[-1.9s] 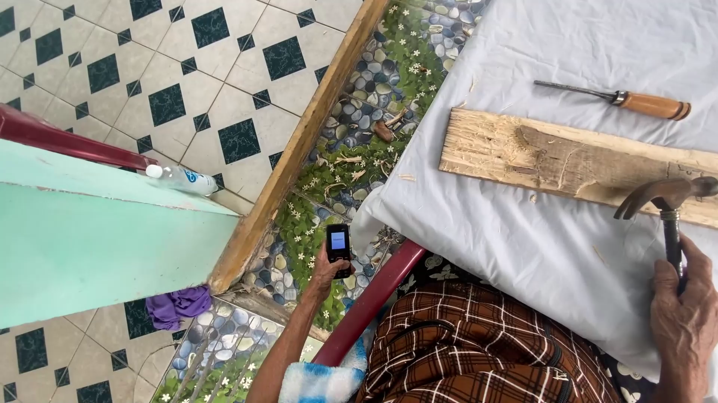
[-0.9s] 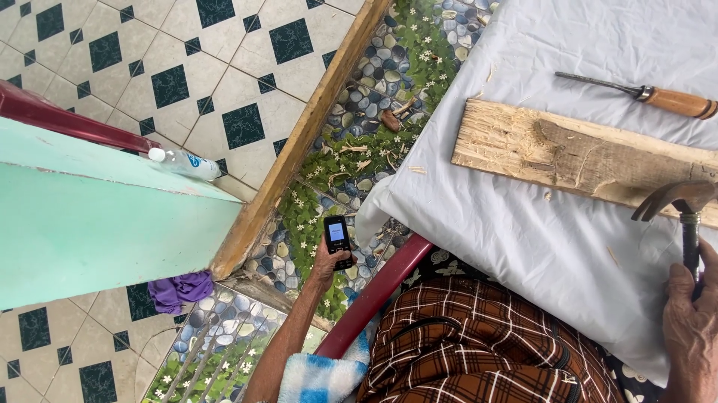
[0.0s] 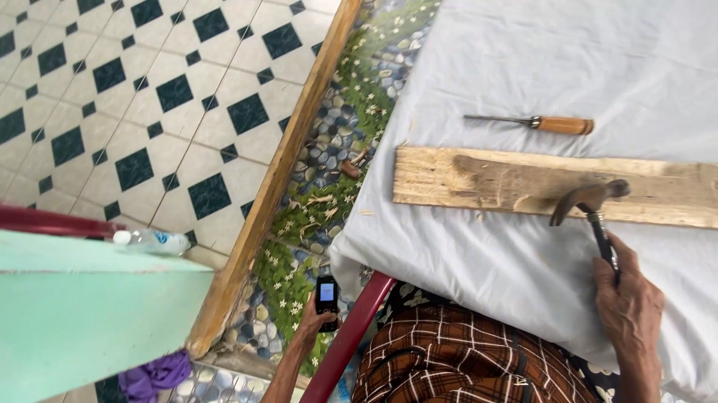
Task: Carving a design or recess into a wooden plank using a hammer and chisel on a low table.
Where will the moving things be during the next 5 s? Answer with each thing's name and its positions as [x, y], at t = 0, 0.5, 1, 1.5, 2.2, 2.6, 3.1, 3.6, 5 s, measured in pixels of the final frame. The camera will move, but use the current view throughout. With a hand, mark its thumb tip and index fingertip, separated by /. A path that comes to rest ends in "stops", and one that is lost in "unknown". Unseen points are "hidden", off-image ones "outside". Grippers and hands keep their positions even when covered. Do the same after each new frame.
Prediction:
black mobile phone: [326, 302] [322, 302] [338, 299] [347, 290] [359, 278] [356, 277] [353, 282] [358, 305] [362, 274]
left hand: [335, 315]/[330, 292] [334, 312]/[313, 291] [350, 315]/[346, 286] [363, 291]/[370, 281] [365, 284]/[367, 261] [362, 282]/[358, 253] [362, 281]/[348, 253] [369, 319]/[357, 303] [370, 278]/[365, 264]

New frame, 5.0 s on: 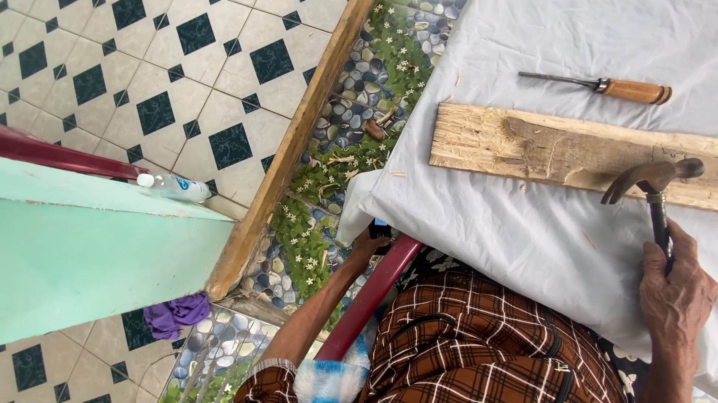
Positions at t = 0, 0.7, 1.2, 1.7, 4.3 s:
black mobile phone: [381, 235] [380, 233] [381, 233] [379, 234] [232, 231]
claw hammer with black grip: [660, 224] [660, 225] [659, 225] [660, 225] [691, 256]
left hand: [389, 239]/[384, 225] [389, 238]/[386, 228] [390, 236]/[382, 216] [388, 236]/[377, 215] [252, 225]/[245, 239]
right hand: [653, 244]/[669, 223] [652, 245]/[667, 223] [651, 245]/[668, 222] [652, 246]/[668, 224] [680, 270]/[696, 250]

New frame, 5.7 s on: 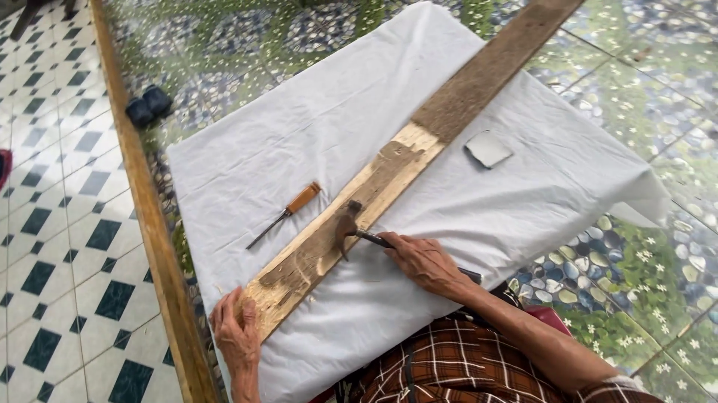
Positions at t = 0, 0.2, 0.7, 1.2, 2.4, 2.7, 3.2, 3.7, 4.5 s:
left hand: [249, 302]/[238, 290] [251, 301]/[236, 291] [247, 303]/[237, 289] [238, 302]/[236, 293] [237, 306]/[237, 296] [239, 303]/[239, 295] [242, 300]/[244, 298] [245, 301]/[249, 294] [225, 307]/[236, 302]

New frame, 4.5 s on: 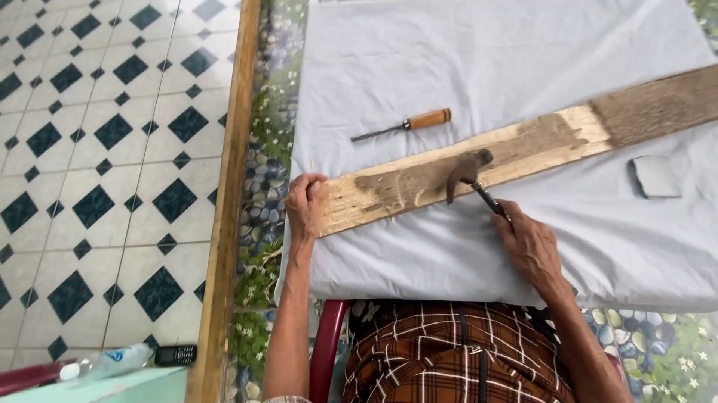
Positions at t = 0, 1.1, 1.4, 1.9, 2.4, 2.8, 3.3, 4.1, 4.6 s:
claw hammer with black grip: [492, 204] [491, 202] [492, 203] [493, 203] [495, 203] [493, 202] [496, 200] [433, 206] [416, 194]
chisel with wooden handle: [405, 125] [405, 125] [405, 125] [404, 126] [375, 92] [352, 149] [565, 212] [559, 227] [555, 218]
left hand: [315, 180]/[324, 182] [338, 186]/[337, 180] [340, 183]/[339, 182] [436, 117]/[423, 113] [388, 75]/[391, 57] [368, 142]/[374, 127] [544, 252]/[568, 252] [434, 222]/[438, 220] [409, 211]/[426, 178]
right hand: [496, 219]/[497, 207] [494, 216]/[498, 202] [496, 217]/[499, 203] [497, 219]/[499, 204] [500, 219]/[502, 202] [498, 217]/[502, 198] [570, 212]/[549, 207] [558, 223]/[542, 220] [552, 215]/[538, 211]

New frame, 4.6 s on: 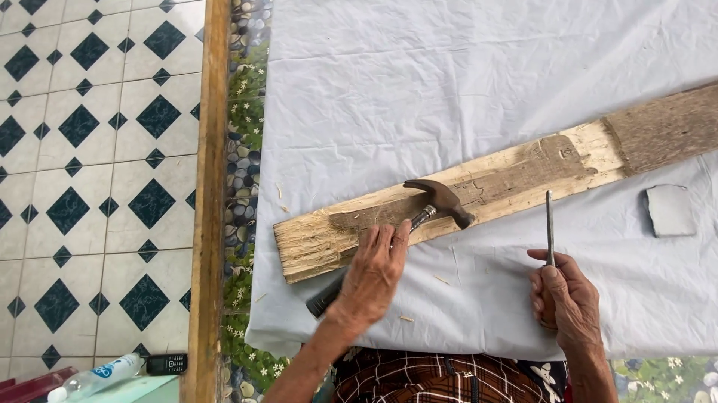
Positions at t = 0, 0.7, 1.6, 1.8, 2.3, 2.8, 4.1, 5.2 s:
claw hammer with black grip: [395, 237] [417, 213] [411, 215] stops
chisel with wooden handle: [551, 261] [545, 267] [555, 224] [562, 225] [560, 224] [562, 210] [566, 229] [557, 223]
left hand: [388, 253]/[405, 221] [454, 170]/[448, 165] [462, 170]/[457, 174] [459, 171]/[456, 174] [455, 169]/[453, 177] [452, 170]/[452, 175] stops
right hand: [548, 266]/[532, 255] [548, 266]/[529, 254] [544, 227]/[510, 204] [562, 229]/[509, 202] [560, 226]/[508, 201] [563, 218]/[513, 193] [563, 233]/[508, 208] [558, 230]/[510, 207]

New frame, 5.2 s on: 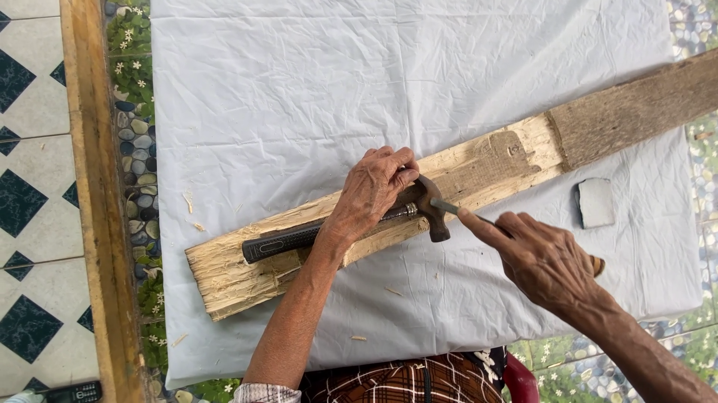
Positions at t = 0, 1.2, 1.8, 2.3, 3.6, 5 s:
left hand: [402, 173]/[404, 182] [404, 172]/[404, 183] [406, 161]/[402, 176] [407, 162]/[403, 176] [420, 166]/[410, 176] [413, 168]/[405, 180]
right hand: [514, 238]/[469, 216] [520, 240]/[473, 215] [516, 227]/[468, 201] [515, 232]/[469, 206] [489, 227]/[458, 212] [503, 221]/[452, 202]

